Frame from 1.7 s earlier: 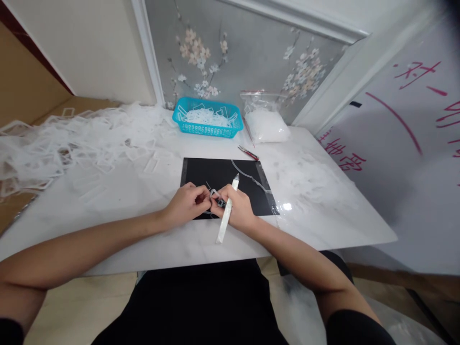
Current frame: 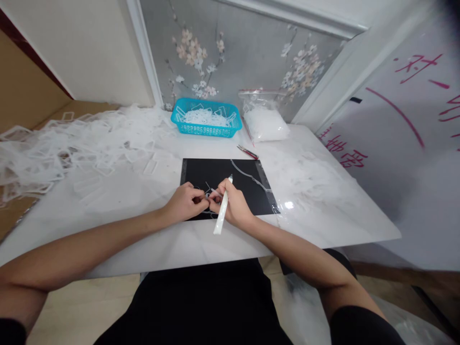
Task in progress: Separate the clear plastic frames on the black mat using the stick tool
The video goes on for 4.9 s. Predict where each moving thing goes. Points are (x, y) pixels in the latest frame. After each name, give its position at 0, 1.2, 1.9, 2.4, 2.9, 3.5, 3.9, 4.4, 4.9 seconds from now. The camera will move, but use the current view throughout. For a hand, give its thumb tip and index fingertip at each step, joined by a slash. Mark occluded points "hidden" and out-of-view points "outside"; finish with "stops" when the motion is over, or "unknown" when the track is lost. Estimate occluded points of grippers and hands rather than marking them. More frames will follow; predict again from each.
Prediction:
white stick tool: (224, 206) (228, 209) (244, 195) (231, 200) (231, 206) (240, 201) (234, 200) (240, 197) (255, 179)
clear plastic frame: (210, 195) (206, 182) (198, 172) (199, 176) (203, 181) (207, 188) (207, 190) (198, 178) (199, 166)
clear plastic frame: (213, 198) (210, 197) (216, 195) (214, 189) (211, 192) (212, 194) (209, 195) (207, 195) (234, 179)
left hand: (205, 198)/(199, 207) (204, 200)/(212, 180) (207, 197)/(189, 156) (209, 199)/(195, 160) (208, 204)/(203, 169) (208, 212)/(211, 181) (207, 212)/(209, 183) (206, 205)/(192, 165) (205, 193)/(169, 155)
right hand: (210, 202)/(223, 195) (208, 207)/(207, 199) (219, 184)/(224, 200) (214, 188)/(217, 187) (209, 200)/(223, 199) (214, 200)/(224, 194) (213, 196)/(225, 192) (217, 192)/(230, 192) (237, 172)/(247, 179)

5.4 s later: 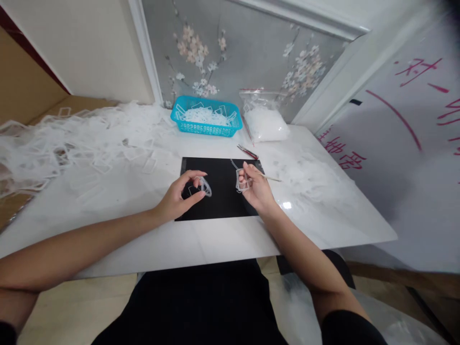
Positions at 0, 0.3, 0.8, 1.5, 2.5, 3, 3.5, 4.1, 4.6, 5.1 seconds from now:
white stick tool: (264, 175) (247, 188) (242, 192) (251, 187) (250, 183) (250, 180) (262, 178) (312, 168) (300, 171) (290, 171)
clear plastic frame: (204, 186) (201, 191) (213, 193) (214, 191) (218, 183) (222, 189) (229, 183) (281, 167) (263, 167) (256, 169)
clear plastic frame: (242, 180) (220, 188) (217, 194) (219, 191) (228, 185) (227, 189) (234, 182) (284, 169) (265, 170) (259, 172)
left hand: (203, 191)/(206, 176) (212, 196)/(210, 188) (209, 190)/(210, 192) (209, 199)/(211, 199) (208, 199)/(204, 204) (208, 202)/(201, 209) (203, 202)/(194, 209) (204, 191)/(197, 198) (284, 121)/(275, 127) (264, 168)/(252, 168)
right hand: (243, 163)/(249, 171) (223, 180)/(228, 184) (218, 188)/(223, 189) (229, 181)/(226, 185) (229, 176)/(235, 180) (228, 181)/(240, 183) (238, 173)/(249, 176) (290, 151)/(296, 158) (274, 156)/(281, 161) (267, 158)/(274, 160)

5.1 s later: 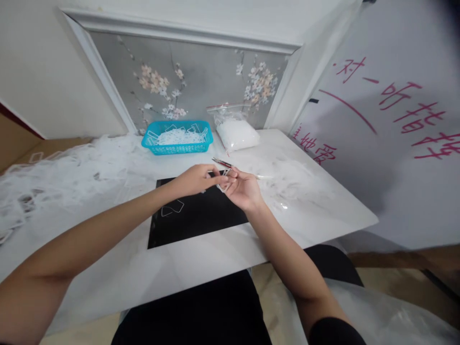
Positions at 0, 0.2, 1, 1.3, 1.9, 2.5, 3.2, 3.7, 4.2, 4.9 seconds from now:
white stick tool: (254, 177) (246, 181) (220, 194) (215, 194) (217, 195) (225, 192) (225, 187) (234, 187) (241, 184) (230, 189)
clear plastic frame: (223, 181) (217, 185) (193, 207) (191, 208) (189, 209) (196, 203) (200, 188) (201, 186) (206, 193) (202, 186)
clear plastic frame: (226, 183) (219, 187) (194, 207) (193, 209) (192, 212) (200, 204) (206, 189) (208, 188) (211, 194) (206, 188)
left hand: (227, 179)/(220, 180) (219, 192)/(213, 194) (192, 219)/(186, 223) (188, 220)/(186, 224) (184, 222)/(179, 228) (183, 218)/(184, 220) (183, 219)/(189, 219) (184, 193)/(184, 195) unknown
right hand: (231, 169)/(237, 170) (222, 175)/(229, 177) (195, 196)/(205, 196) (193, 198)/(202, 197) (195, 202)/(203, 198) (203, 192)/(210, 191) (204, 189)/(216, 185) (207, 189)/(218, 185) (212, 187)/(220, 180) (207, 189)/(216, 183)

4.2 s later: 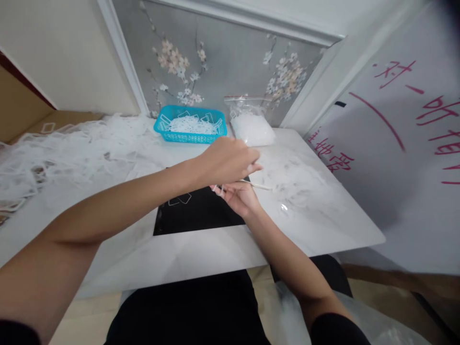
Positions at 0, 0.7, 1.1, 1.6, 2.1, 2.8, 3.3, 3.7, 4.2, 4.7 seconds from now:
white stick tool: (254, 185) (245, 190) (247, 181) (226, 201) (219, 200) (220, 201) (219, 200) (216, 201) (250, 180) (255, 181)
clear plastic frame: (217, 189) (214, 181) (218, 179) (218, 179) (218, 178) (215, 179) (214, 179) (215, 181) (217, 177) (223, 182)
clear plastic frame: (222, 191) (218, 184) (221, 182) (220, 181) (221, 179) (217, 180) (216, 180) (217, 181) (223, 178) (227, 184)
right hand: (224, 184)/(233, 178) (221, 186)/(230, 182) (232, 175)/(236, 178) (210, 192)/(225, 187) (211, 188)/(207, 187) (210, 190)/(206, 192) (210, 191)/(205, 190) (211, 188)/(207, 189) (230, 170)/(227, 166) (229, 173)/(231, 171)

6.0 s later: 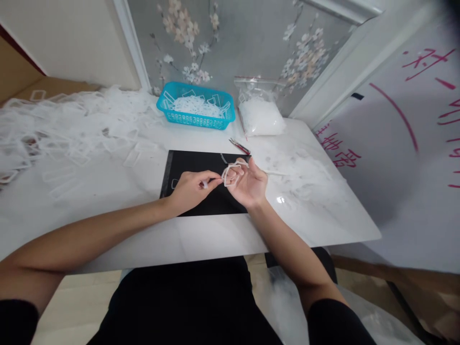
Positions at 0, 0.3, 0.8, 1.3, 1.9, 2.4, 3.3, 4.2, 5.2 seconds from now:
white stick tool: (266, 172) (268, 175) (264, 177) (253, 177) (243, 174) (243, 177) (243, 180) (240, 174) (261, 168)
clear plastic frame: (230, 172) (230, 173) (227, 174) (222, 180) (222, 189) (223, 190) (223, 192) (228, 197) (226, 166)
clear plastic frame: (234, 176) (233, 178) (230, 178) (224, 185) (224, 192) (226, 193) (225, 194) (232, 200) (231, 165)
left hand: (222, 180)/(220, 182) (222, 182)/(222, 184) (219, 183)/(218, 186) (213, 187)/(210, 190) (210, 178)/(206, 182) (216, 182)/(215, 183) (215, 186)/(217, 186) (207, 176)/(207, 177) (211, 198)/(210, 200)
right hand: (249, 156)/(248, 171) (249, 157)/(246, 176) (240, 161)/(242, 177) (227, 169)/(233, 178) (220, 170)/(229, 180) (225, 171)/(233, 185) (221, 173)/(230, 186) (215, 175)/(218, 193) (245, 153)/(230, 152)

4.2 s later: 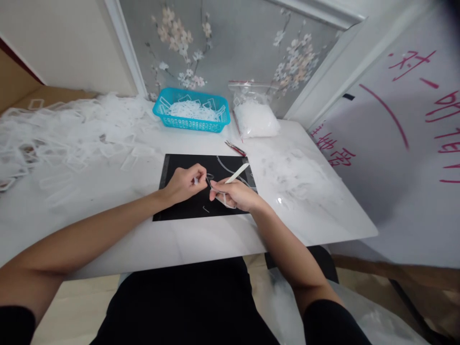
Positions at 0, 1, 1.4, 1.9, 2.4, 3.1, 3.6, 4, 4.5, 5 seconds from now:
white stick tool: (235, 175) (255, 169) (253, 167) (234, 179) (236, 180) (234, 182) (235, 182) (235, 181) (243, 168) (256, 166)
clear plastic frame: (224, 198) (222, 168) (229, 160) (203, 174) (212, 175) (206, 169) (197, 168) stops
clear plastic frame: (228, 201) (226, 167) (232, 160) (209, 177) (219, 177) (214, 177) (213, 178) (213, 177) (220, 166) (228, 170)
left hand: (203, 178)/(203, 179) (208, 200)/(207, 202) (206, 203)/(205, 204) (199, 164)/(200, 169) (216, 174)/(213, 182) (214, 178)/(210, 184) (213, 177)/(209, 183) (212, 178)/(208, 183) (209, 173)/(207, 179) (213, 178)/(208, 186)
right hand: (211, 177)/(214, 195) (240, 154)/(226, 154) (240, 154)/(232, 150) (216, 168)/(206, 169) (226, 168)/(207, 165) (222, 171)/(210, 163) (223, 169)/(210, 162) (223, 169)/(210, 162) (246, 154)/(222, 152) (253, 150)/(234, 161)

